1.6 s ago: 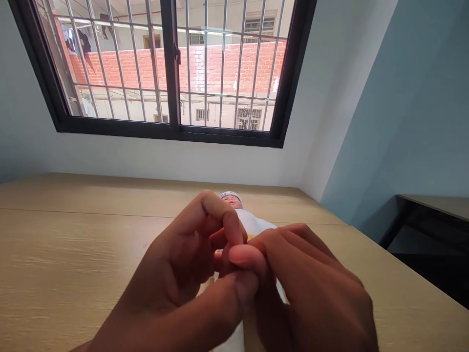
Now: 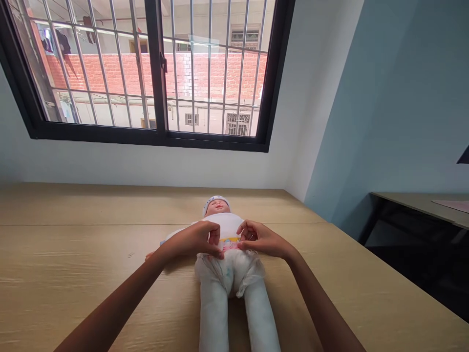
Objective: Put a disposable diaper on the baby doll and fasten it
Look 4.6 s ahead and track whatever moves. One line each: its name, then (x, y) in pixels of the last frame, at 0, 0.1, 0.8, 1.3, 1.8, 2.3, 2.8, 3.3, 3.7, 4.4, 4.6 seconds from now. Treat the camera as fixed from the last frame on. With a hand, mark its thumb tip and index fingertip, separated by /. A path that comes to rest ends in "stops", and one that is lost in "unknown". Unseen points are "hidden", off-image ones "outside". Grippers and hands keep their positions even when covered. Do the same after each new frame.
disposable diaper: (231, 264) (231, 264) (230, 265) (228, 268) (228, 266) (227, 268) (227, 269) (223, 305) stops
left hand: (223, 258)/(213, 247) (223, 258)/(214, 249) (234, 246)/(227, 240) (236, 247)/(228, 245) (215, 249)/(212, 244) (217, 256)/(212, 248) (217, 252)/(209, 248) (222, 235)/(213, 240) (196, 237)/(191, 233) (195, 248)/(196, 243) (196, 247)/(193, 243)
right hand: (239, 247)/(238, 237) (242, 245)/(240, 236) (243, 235)/(247, 229) (232, 245)/(239, 241) (241, 241)/(240, 239) (236, 248)/(241, 248) (236, 246)/(238, 249) (239, 232)/(247, 244) (251, 234)/(257, 242) (255, 243)/(254, 237) (259, 239)/(252, 237)

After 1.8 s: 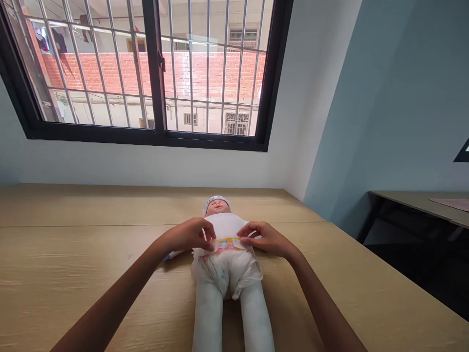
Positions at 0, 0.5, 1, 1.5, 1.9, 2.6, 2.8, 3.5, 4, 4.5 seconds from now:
baby doll: (225, 234) (225, 234) (225, 234) (225, 234) (225, 234) (224, 236) (223, 237) (220, 259) stops
disposable diaper: (228, 265) (227, 267) (227, 269) (223, 305) stops
white and blue doll cap: (216, 198) (216, 198) (216, 198) (216, 198) (216, 198) (216, 198) (216, 198) (216, 198) (216, 198) (220, 207)
left hand: (215, 248)/(212, 243) (217, 255)/(212, 248) (217, 252)/(209, 247) (222, 234)/(213, 239) (196, 236)/(191, 233) (195, 248)/(196, 243) (196, 246)/(193, 243) (185, 262)/(188, 250) (207, 220)/(203, 219) (215, 212)/(212, 214)
right hand: (241, 240)/(240, 238) (236, 247)/(241, 247) (237, 246)/(238, 249) (239, 232)/(247, 243) (251, 233)/(257, 241) (255, 242)/(254, 236) (259, 238)/(252, 236) (254, 262)/(255, 254) (241, 219)/(238, 214) (234, 214)/(233, 213)

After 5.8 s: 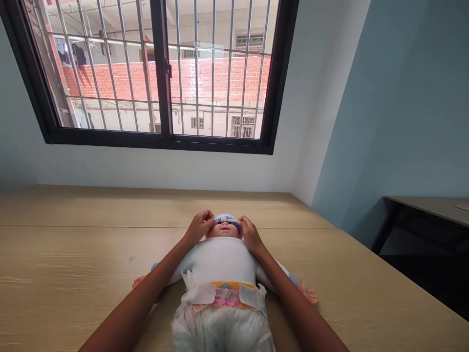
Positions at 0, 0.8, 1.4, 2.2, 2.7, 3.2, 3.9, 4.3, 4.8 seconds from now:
left hand: (212, 222)/(211, 225) (219, 220)/(215, 223) (217, 221)/(211, 225) (219, 214)/(211, 218) (217, 213)/(211, 218) (220, 220)/(219, 220) (219, 218)/(220, 218) (218, 217)/(219, 218) (213, 221)/(219, 218)
right hand: (240, 221)/(239, 226) (235, 220)/(235, 222) (232, 216)/(234, 221) (235, 211)/(237, 217) (238, 213)/(240, 216) (236, 220)/(234, 219) (235, 218)/(235, 219) (235, 218)/(234, 219) (240, 219)/(235, 218)

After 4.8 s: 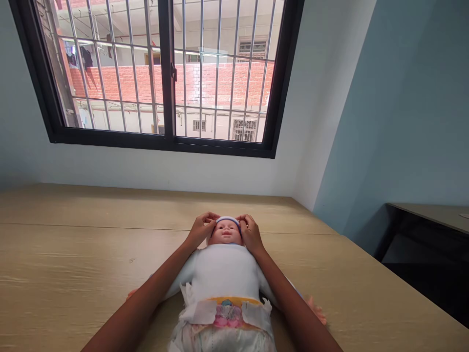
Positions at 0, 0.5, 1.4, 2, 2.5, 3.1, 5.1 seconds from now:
left hand: (214, 224)/(220, 221) (214, 223)/(220, 222) (218, 222)/(221, 222) (219, 223)/(222, 219) (222, 222)/(219, 223) (216, 224)/(212, 229) (217, 220)/(220, 235)

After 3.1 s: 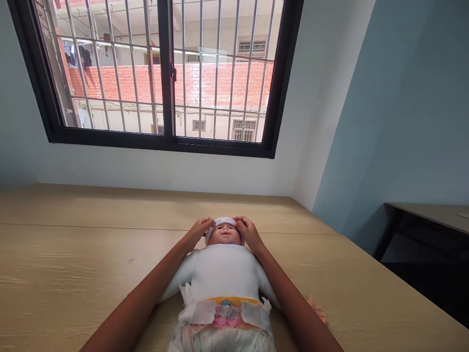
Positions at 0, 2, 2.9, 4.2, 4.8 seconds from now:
left hand: (216, 224)/(212, 229) (216, 220)/(220, 235) (216, 220)/(220, 232) (213, 221)/(208, 227) (213, 225)/(213, 228)
right hand: (237, 222)/(233, 222) (240, 219)/(234, 224) (242, 218)/(243, 231) (242, 220)/(243, 228) (241, 220)/(241, 227)

